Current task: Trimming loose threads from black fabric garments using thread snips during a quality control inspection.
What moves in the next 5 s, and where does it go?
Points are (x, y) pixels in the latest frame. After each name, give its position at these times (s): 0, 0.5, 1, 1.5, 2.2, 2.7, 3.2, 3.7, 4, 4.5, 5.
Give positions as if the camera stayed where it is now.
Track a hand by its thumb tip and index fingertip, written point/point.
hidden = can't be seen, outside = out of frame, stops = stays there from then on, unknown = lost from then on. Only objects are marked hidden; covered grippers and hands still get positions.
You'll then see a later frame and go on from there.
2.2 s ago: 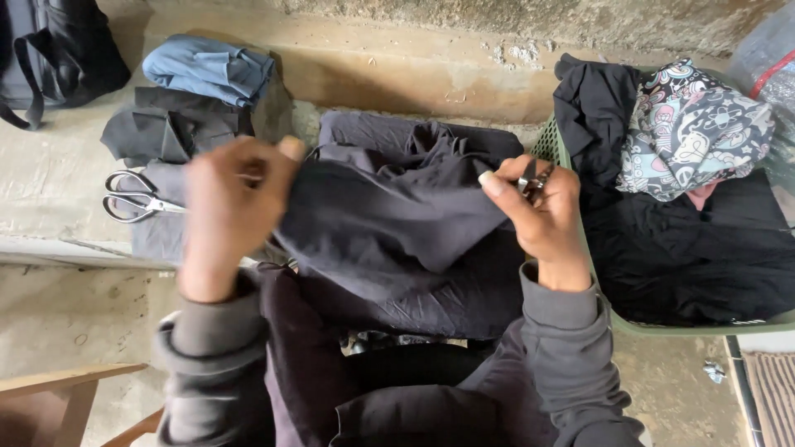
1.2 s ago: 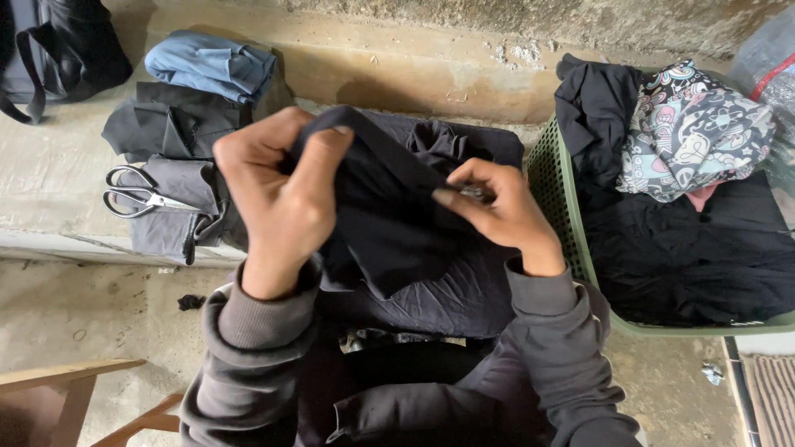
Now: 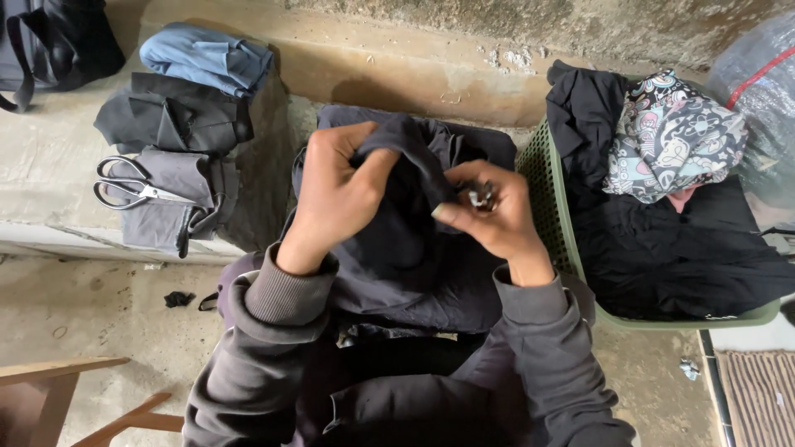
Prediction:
dark gray garment: (395, 211) (396, 215) (385, 217) (392, 214) (376, 208) (381, 216) (381, 222) stops
black thread snips: (479, 197) (534, 180) (488, 192) (499, 197) (507, 211) (521, 272) (524, 262) (517, 255) (518, 262) stops
left hand: (385, 146)/(384, 177) (362, 186)/(344, 214) (454, 243)/(391, 237) (431, 229)/(407, 250) (432, 243)/(428, 273) (449, 257)/(434, 296) (447, 255)/(407, 298) (444, 262)/(454, 265) (447, 263)/(453, 252) (444, 256)/(451, 274) (443, 264)/(455, 261)
right hand: (435, 210)/(446, 184) (491, 168)/(491, 187) (441, 191)/(449, 206) (459, 200)/(454, 205) (462, 203)/(455, 196) (465, 243)/(478, 228) (475, 228)/(482, 234) (502, 276)/(496, 223) (484, 249)/(480, 228) (474, 238)/(476, 255) (488, 250)/(477, 241)

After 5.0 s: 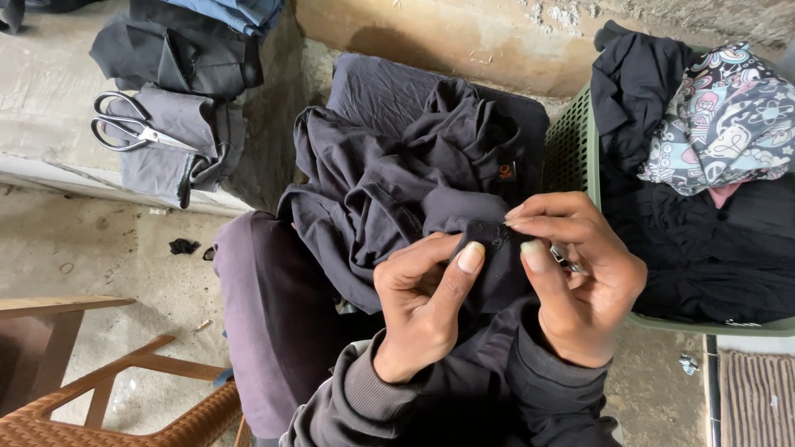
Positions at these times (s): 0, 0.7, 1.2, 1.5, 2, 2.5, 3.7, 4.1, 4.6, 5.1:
black thread snips: (565, 258) (528, 251) (526, 251) (523, 252) (521, 251) (520, 250) (561, 255) (508, 226) (492, 183) (529, 251)
left hand: (475, 250)/(488, 248) (487, 262)/(490, 267) (486, 261)/(489, 274) (483, 258)/(485, 278) (484, 258)/(487, 275) (481, 257)/(485, 276) (450, 243)/(462, 252) (418, 235)/(438, 248) (342, 227)/(361, 238) (443, 269)/(448, 280)
right hand: (531, 241)/(517, 228) (528, 265)/(533, 229) (526, 265)/(530, 232) (523, 264)/(529, 234) (524, 264)/(527, 232) (526, 262)/(527, 230) (546, 265)/(539, 215) (473, 248)/(454, 200) (435, 192)/(453, 176) (476, 254)/(482, 206)

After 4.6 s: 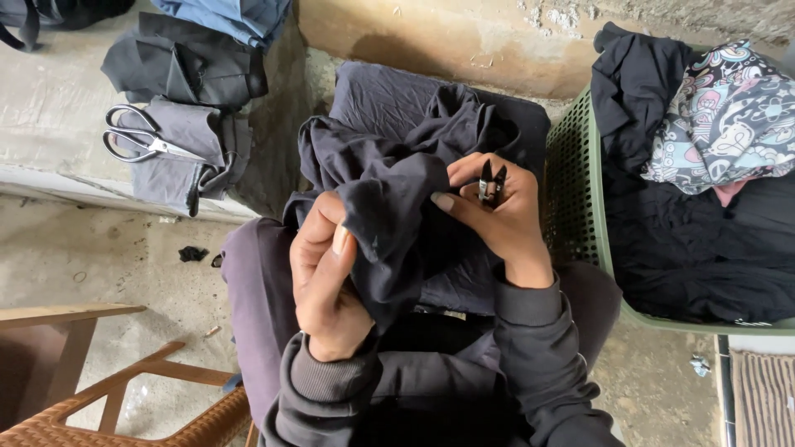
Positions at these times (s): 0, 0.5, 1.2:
black thread snips: (491, 186) (526, 252) (557, 186)
left hand: (342, 232)/(362, 242) (441, 271)/(446, 282) (337, 168)/(368, 167)
right hand: (435, 196)/(452, 180) (474, 256)/(480, 209) (520, 161)/(519, 168)

